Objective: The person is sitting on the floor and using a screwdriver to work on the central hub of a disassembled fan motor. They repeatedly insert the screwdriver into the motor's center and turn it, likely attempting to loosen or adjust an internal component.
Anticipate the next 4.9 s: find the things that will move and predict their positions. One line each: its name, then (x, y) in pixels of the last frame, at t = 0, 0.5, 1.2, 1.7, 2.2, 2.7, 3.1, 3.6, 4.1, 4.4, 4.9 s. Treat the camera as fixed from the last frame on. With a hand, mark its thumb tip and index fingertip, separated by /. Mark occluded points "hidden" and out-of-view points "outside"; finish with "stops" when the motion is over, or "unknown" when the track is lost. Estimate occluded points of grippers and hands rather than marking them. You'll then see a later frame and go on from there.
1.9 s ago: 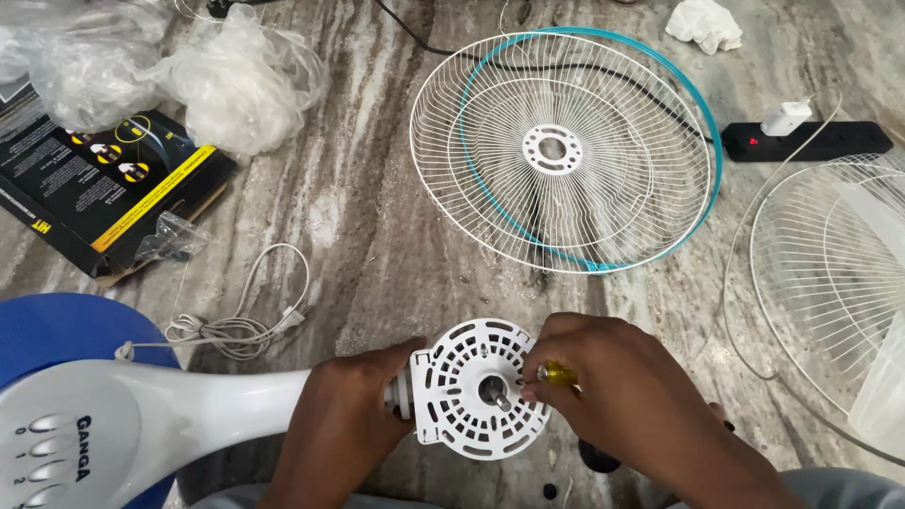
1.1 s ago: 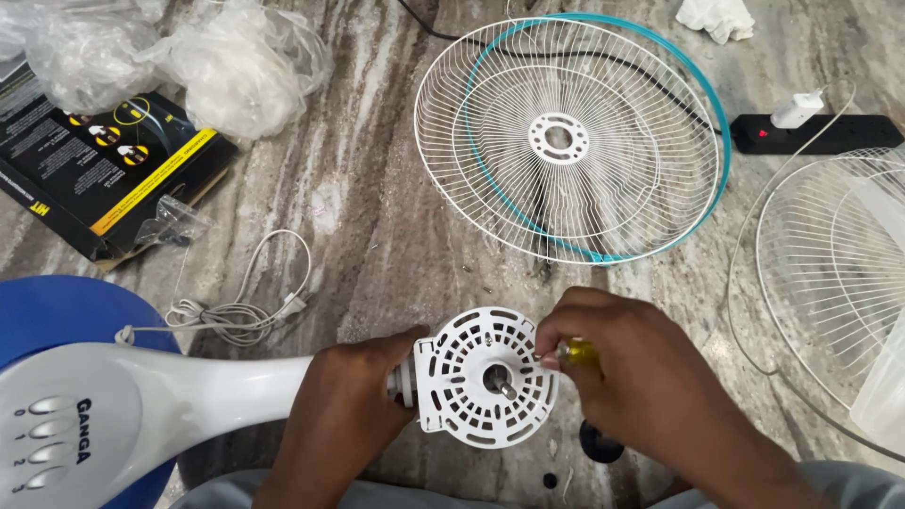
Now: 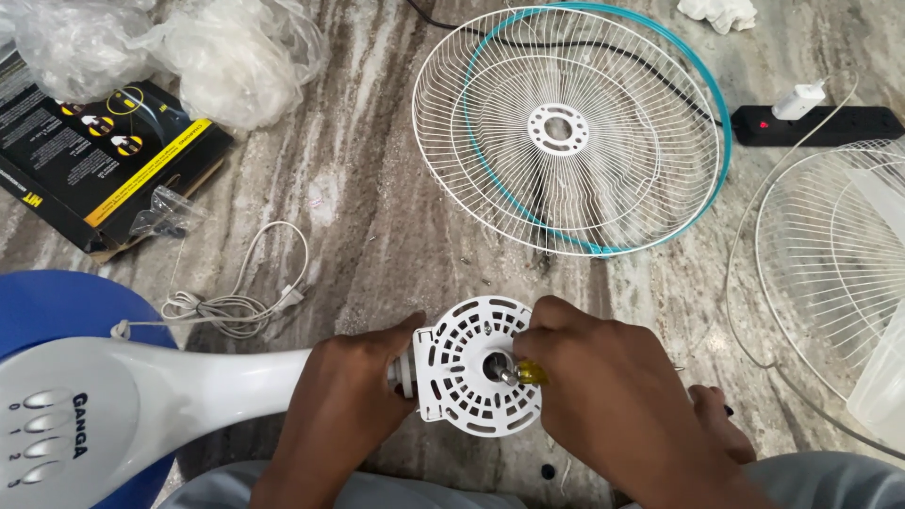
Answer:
yellow-handled screwdriver: (527, 372) (539, 365) (544, 369) (550, 364) (546, 367) (544, 365) (544, 364) (598, 264) (569, 312) (552, 321) (550, 325)
right hand: (569, 388)/(523, 365) (530, 374)/(532, 366) (532, 383)/(528, 351) (534, 378)/(525, 351) (537, 385)/(525, 356) (536, 381)/(527, 362) (534, 378)/(525, 351) (573, 289)/(573, 269) (553, 333)/(582, 286) (533, 347)/(555, 299) (527, 349)/(555, 305)

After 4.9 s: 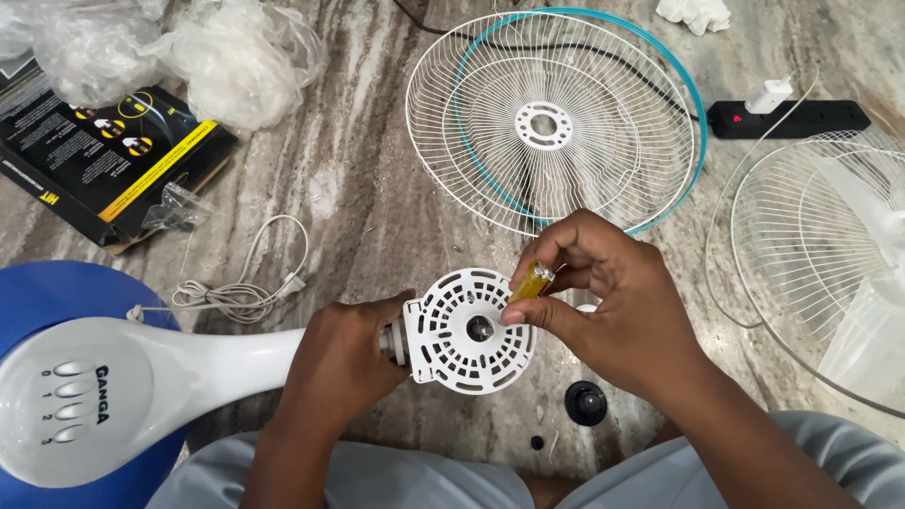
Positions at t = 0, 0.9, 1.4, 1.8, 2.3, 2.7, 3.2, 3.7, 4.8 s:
yellow-handled screwdriver: (529, 288) (529, 301) (527, 300) (522, 304) (528, 296) (510, 302) (507, 296) (508, 282) (518, 284)
right hand: (509, 311)/(533, 270) (495, 324)/(504, 276) (505, 318)/(482, 267) (495, 337)/(497, 295) (499, 326)/(493, 257) (512, 310)/(487, 280) (494, 319)/(496, 280) (499, 305)/(488, 252) (500, 312)/(498, 277)

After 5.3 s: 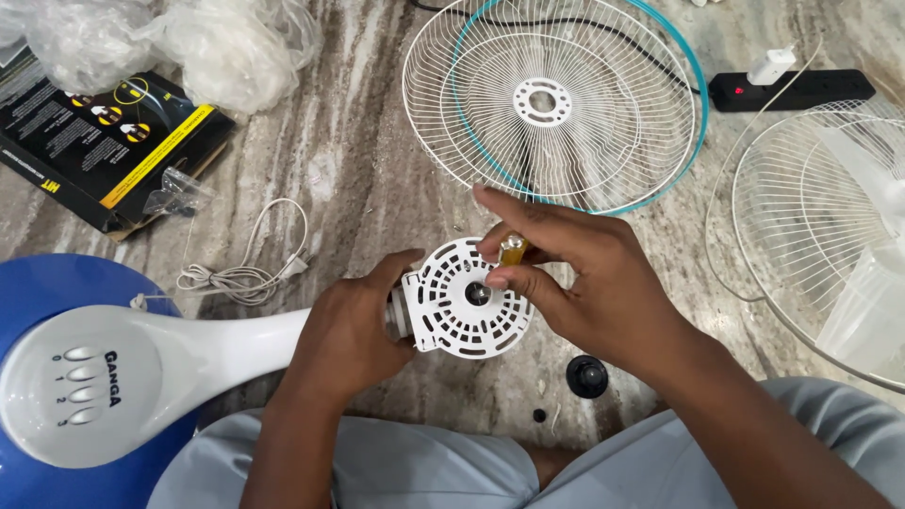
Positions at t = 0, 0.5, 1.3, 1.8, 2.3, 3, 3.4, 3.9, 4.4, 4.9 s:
yellow-handled screwdriver: (512, 254) (514, 261) (509, 261) (513, 266) (506, 270) (495, 251) (512, 243) (512, 260) (510, 277) (508, 272)
white fan body with blue base: (235, 349) (236, 351) (238, 352) (241, 361) (242, 361) (241, 349) (242, 332) stops
left hand: (417, 346)/(419, 256) (428, 344)/(415, 245) (425, 345)/(418, 247) (417, 345)/(417, 252) (416, 342)/(419, 258) (425, 342)/(427, 269) (424, 340)/(432, 274) (420, 334)/(429, 267) stops
right hand: (491, 281)/(474, 193) (510, 271)/(476, 225) (480, 276)/(493, 250) (479, 292)/(525, 265) (510, 276)/(478, 253) (474, 263)/(479, 229) (485, 236)/(507, 212) (494, 286)/(498, 232) (485, 310)/(510, 276) (474, 297)/(485, 254)

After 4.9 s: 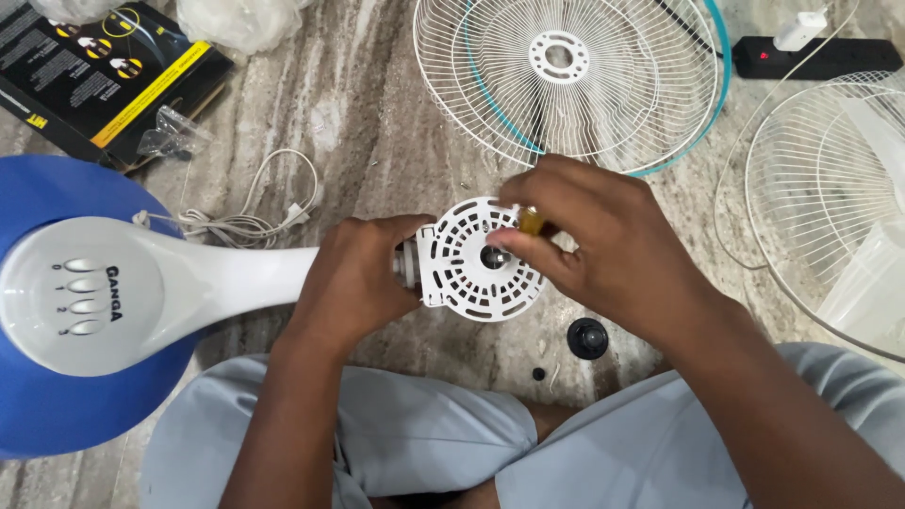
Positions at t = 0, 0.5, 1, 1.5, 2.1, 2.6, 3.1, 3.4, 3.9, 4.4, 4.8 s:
yellow-handled screwdriver: (529, 223) (532, 233) (575, 204) (550, 221) (541, 212) (546, 200) (538, 204) (536, 207) (530, 223) (538, 213) (532, 219)
right hand: (492, 248)/(505, 204) (521, 243)/(507, 221) (522, 219)/(563, 204) (545, 228)/(505, 177) (526, 220)/(513, 193) (521, 215)/(522, 191) (528, 210)/(514, 163) (532, 222)/(523, 179) (529, 229)/(497, 169) (529, 217)/(521, 193) (517, 231)/(512, 203)

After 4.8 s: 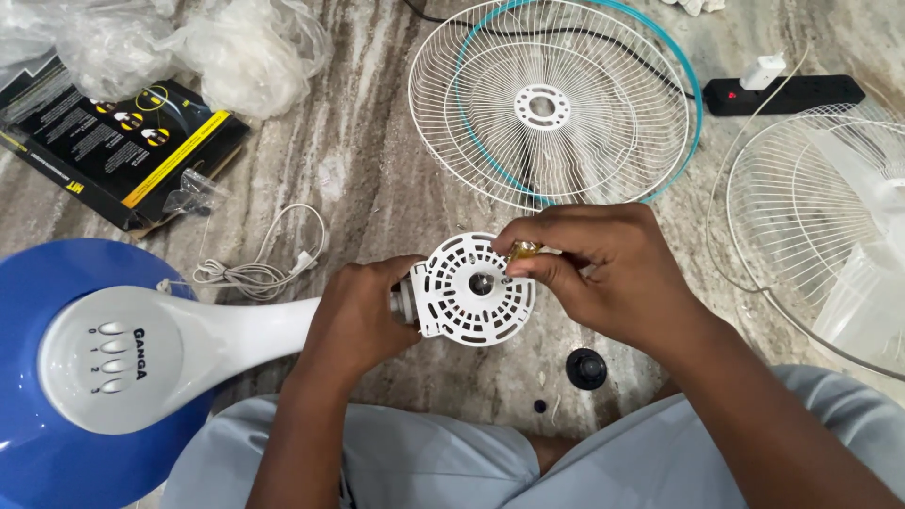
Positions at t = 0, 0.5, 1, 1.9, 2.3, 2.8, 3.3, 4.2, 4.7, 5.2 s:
yellow-handled screwdriver: (520, 254) (537, 240) (523, 257) (528, 236) (518, 252) (522, 241) (516, 250) (518, 256) (525, 240) (521, 247)
right hand: (508, 266)/(501, 241) (521, 236)/(533, 226) (528, 267)/(493, 219) (492, 256)/(501, 208) (549, 236)/(501, 220) (515, 239)/(517, 207) (513, 259)/(492, 212) (493, 275)/(498, 239) (515, 242)/(526, 211) (500, 268)/(507, 199)

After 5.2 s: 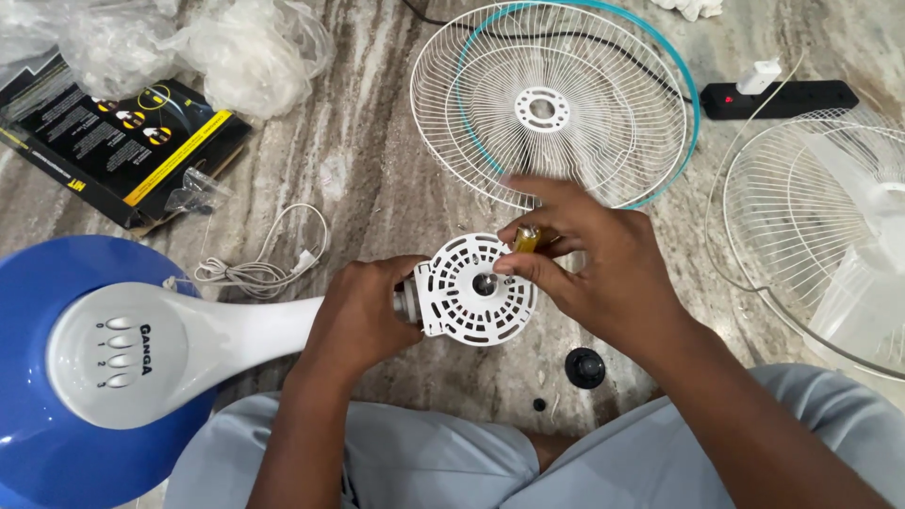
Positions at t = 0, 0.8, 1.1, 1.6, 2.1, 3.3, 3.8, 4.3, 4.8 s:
yellow-handled screwdriver: (523, 246) (529, 247) (519, 251) (536, 245) (521, 242) (534, 242) (527, 258) (542, 251) (522, 260)
right hand: (502, 267)/(509, 200) (499, 258)/(529, 233) (503, 270)/(490, 212) (508, 245)/(548, 242) (518, 241)/(517, 211) (520, 242)/(540, 212) (540, 265)/(500, 220) (514, 259)/(539, 248) (550, 276)/(492, 229)

